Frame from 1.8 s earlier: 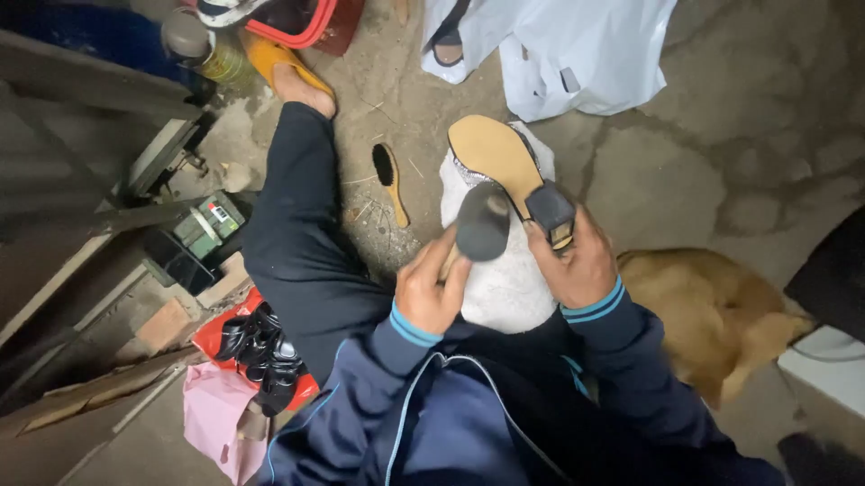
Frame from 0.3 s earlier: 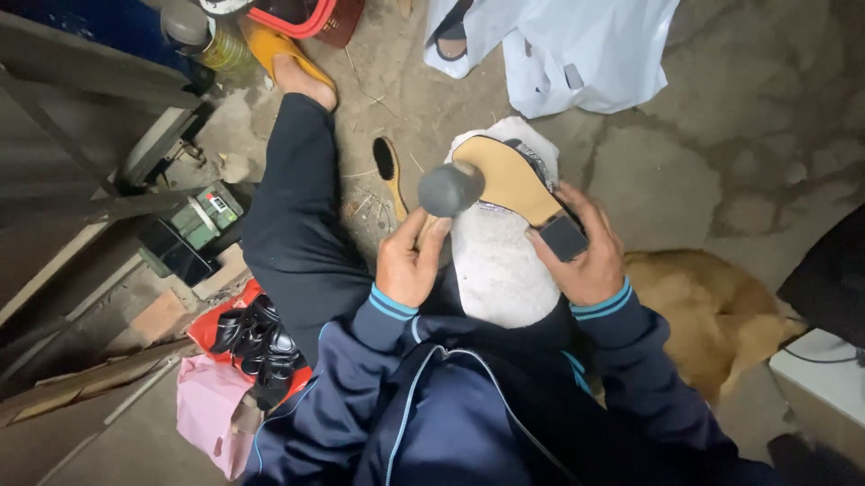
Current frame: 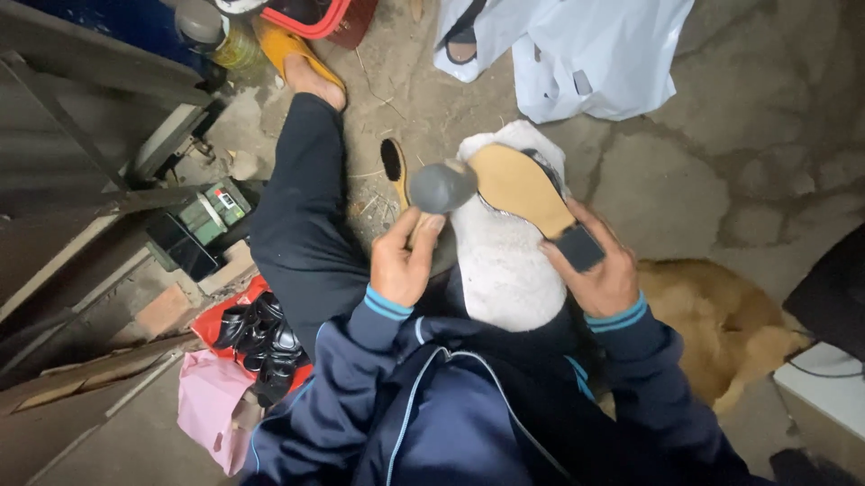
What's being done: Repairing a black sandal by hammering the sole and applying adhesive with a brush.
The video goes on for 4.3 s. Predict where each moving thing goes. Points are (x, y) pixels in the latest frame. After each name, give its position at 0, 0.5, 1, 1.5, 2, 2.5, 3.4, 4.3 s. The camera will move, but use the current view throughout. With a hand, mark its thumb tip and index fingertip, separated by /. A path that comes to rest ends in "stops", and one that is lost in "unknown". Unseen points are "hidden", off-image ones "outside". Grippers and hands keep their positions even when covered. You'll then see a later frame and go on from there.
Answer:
rubber mallet with wooden handle: (439, 190) (446, 180) (457, 155) (471, 154) (503, 175) (520, 186) (484, 218) (468, 224)
black heeled sandal with tan sole: (531, 197) (545, 208) (540, 206) (527, 204) (524, 203) (486, 182) (509, 168) (538, 199)
left hand: (434, 220)/(429, 244) (440, 206)/(435, 228) (453, 182)/(454, 180) (467, 185)/(461, 169) (491, 203)/(480, 172) (505, 210)/(495, 176) (466, 247)/(458, 215) (455, 253)/(453, 234)
right hand: (544, 246)/(572, 202) (558, 258)/(582, 208) (555, 252)/(577, 204) (536, 244)/(556, 192) (526, 238)/(545, 188) (520, 228)/(545, 172) (518, 221)/(546, 179) (543, 257)/(578, 211)

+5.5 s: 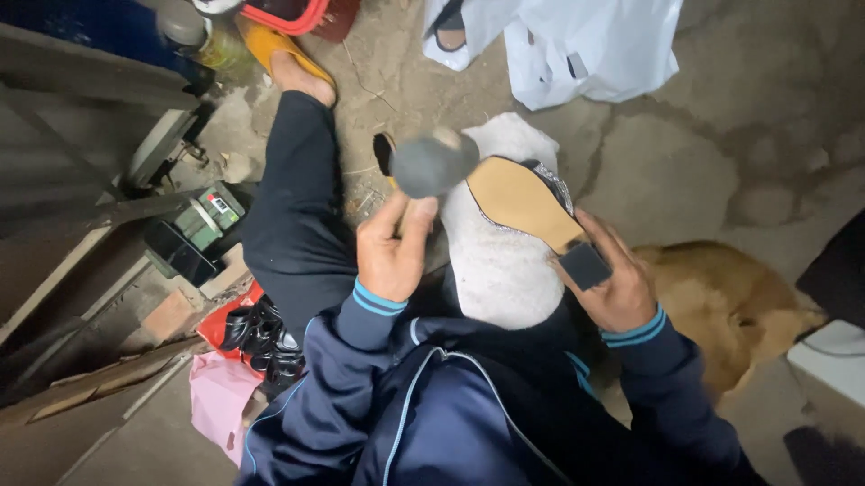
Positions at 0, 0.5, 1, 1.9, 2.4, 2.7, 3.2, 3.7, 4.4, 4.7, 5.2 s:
rubber mallet with wooden handle: (431, 166) (433, 141) (468, 165) (491, 179) (489, 199) (480, 204) (469, 204) (470, 209) (480, 232) (482, 237) (471, 244)
black heeled sandal with tan sole: (534, 211) (510, 202) (503, 191) (472, 186) (467, 183) (475, 179) (497, 158) (493, 156) (499, 161) (504, 167) (510, 183)
left hand: (430, 202)/(430, 225) (427, 181)/(428, 181) (457, 193)/(447, 162) (486, 210)/(473, 172) (476, 232)/(466, 190) (468, 233)/(456, 200) (453, 238)/(446, 202) (457, 241)/(456, 236) (462, 260)/(457, 224) (462, 263)/(457, 230) (451, 270)/(446, 236)
right hand: (554, 263)/(580, 213) (559, 249)/(540, 186) (541, 225)/(527, 166) (521, 212)/(518, 164) (530, 222)/(522, 164) (515, 218)/(523, 165) (505, 206)/(537, 160) (499, 209)/(533, 164) (515, 221)/(540, 173) (520, 225)/(545, 181) (519, 244)/(553, 191)

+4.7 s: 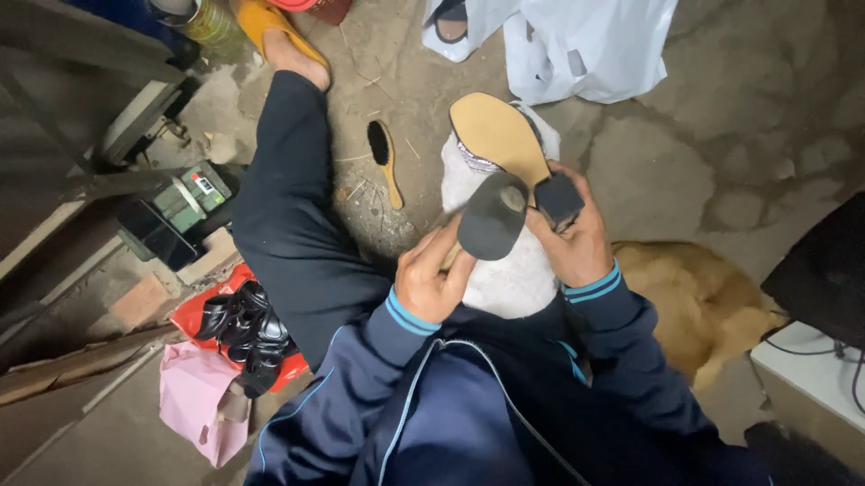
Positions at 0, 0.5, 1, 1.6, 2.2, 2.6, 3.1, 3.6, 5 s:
rubber mallet with wooden handle: (491, 219) (480, 226) (451, 207) (456, 186) (455, 131) (477, 131) (464, 151) (469, 155) (458, 135)
black heeled sandal with tan sole: (512, 151) (517, 168) (539, 200) (550, 212) (508, 171) (512, 156) (487, 136) (479, 133) (419, 114)
left hand: (470, 245)/(466, 211) (458, 251)/(455, 217) (436, 238)/(437, 223) (448, 218)/(442, 231) (451, 160)/(445, 153) (463, 169)/(459, 135) (461, 184)/(449, 152) (460, 188)/(451, 159) (449, 175)/(456, 176)
right hand: (525, 210)/(551, 167) (524, 229)/(559, 177) (549, 256)/(584, 210) (563, 262)/(590, 213) (531, 214)/(542, 155) (513, 190)/(525, 132) (502, 187)/(517, 128) (501, 178)/(524, 141) (475, 165)/(492, 134)

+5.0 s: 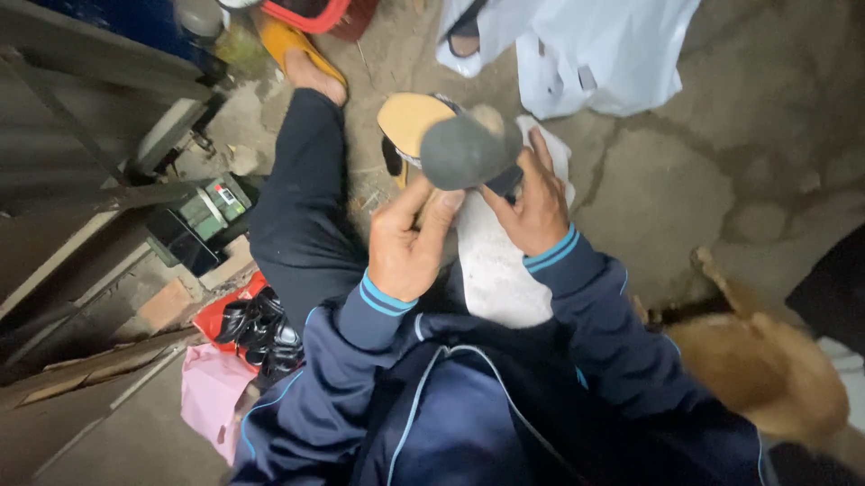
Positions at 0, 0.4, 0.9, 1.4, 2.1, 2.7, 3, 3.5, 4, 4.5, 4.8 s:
rubber mallet with wooden handle: (464, 155) (497, 177) (506, 209) (504, 208) (485, 201) (482, 214) (490, 200) (502, 198) (511, 179) (498, 185) (504, 201)
black heeled sandal with tan sole: (428, 132) (451, 137) (468, 141) (493, 140) (522, 147) (517, 138) (526, 137) (547, 115) (583, 116) (587, 131) (585, 138)
left hand: (454, 193)/(461, 193) (485, 207)/(477, 176) (487, 239)/(478, 203) (481, 238)/(478, 209) (469, 232)/(470, 223) (468, 245)/(471, 228) (479, 228)/(477, 208) (486, 236)/(482, 201) (488, 207)/(480, 158) (487, 212)/(471, 168) (493, 231)/(481, 188)
right hand: (483, 180)/(499, 151) (491, 182)/(490, 138) (487, 191)/(508, 165) (504, 186)/(528, 190) (530, 190)/(542, 166) (585, 167)/(543, 169) (589, 169)/(546, 168) (605, 160)/(561, 153) (543, 201)/(564, 144) (539, 200)/(577, 158) (534, 213)/(578, 166)

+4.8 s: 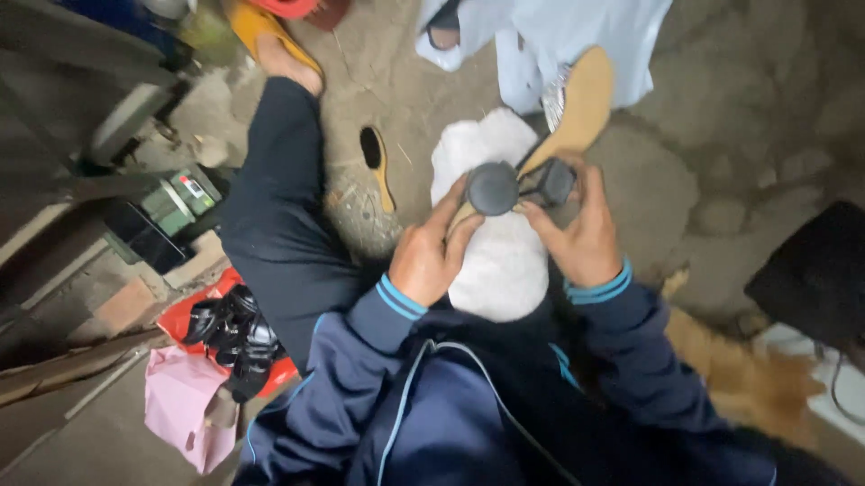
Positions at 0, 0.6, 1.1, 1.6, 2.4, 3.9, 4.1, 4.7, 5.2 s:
rubber mallet with wooden handle: (489, 192) (489, 187) (472, 191) (459, 164) (468, 168) (474, 163) (477, 159) (459, 156) (467, 156)
black heeled sandal with tan sole: (568, 130) (569, 141) (548, 189) (567, 173) (560, 194) (518, 194) (516, 193) (515, 219) (500, 235)
left hand: (478, 222)/(466, 178) (476, 214)/(465, 177) (461, 218)/(444, 180) (452, 200)/(435, 158) (456, 196)/(440, 152) (466, 190)/(450, 160) (469, 192)/(455, 163) (456, 180)/(444, 158) (457, 184)/(451, 164)
right hand: (517, 205)/(561, 157) (500, 218)/(532, 150) (497, 247)/(512, 182) (487, 205)/(525, 159) (510, 203)/(538, 176) (498, 195)/(531, 181) (503, 206)/(519, 155) (487, 205)/(511, 161) (509, 181)/(513, 159)

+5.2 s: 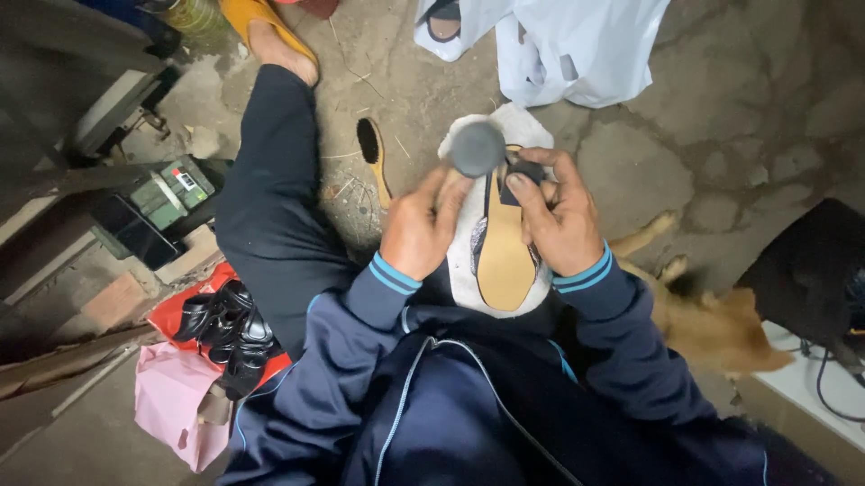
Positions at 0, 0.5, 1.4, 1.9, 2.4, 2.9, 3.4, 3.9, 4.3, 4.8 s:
rubber mallet with wooden handle: (474, 151) (478, 165) (477, 182) (490, 180) (475, 166) (472, 162) (479, 182) (526, 185) (526, 238) (491, 224)
black heeled sandal with tan sole: (507, 232) (510, 228) (515, 234) (519, 219) (513, 219) (506, 227) (506, 224) (507, 243) (515, 180) (516, 234)
left hand: (465, 180)/(458, 160) (468, 199)/(463, 171) (467, 213)/(458, 180) (480, 206)/(469, 174) (465, 200)/(454, 173) (467, 194)/(458, 177) (457, 213)/(465, 192) (500, 218)/(498, 169) (492, 256)/(501, 213) (464, 250)/(462, 212)
right hand: (517, 178)/(521, 155) (530, 177)/(532, 156) (539, 184)/(535, 159) (550, 174)/(549, 149) (541, 178)/(540, 154) (514, 196)/(531, 159) (506, 190)/(511, 151) (518, 186)/(521, 147) (516, 202)/(512, 152) (516, 192)/(512, 152)

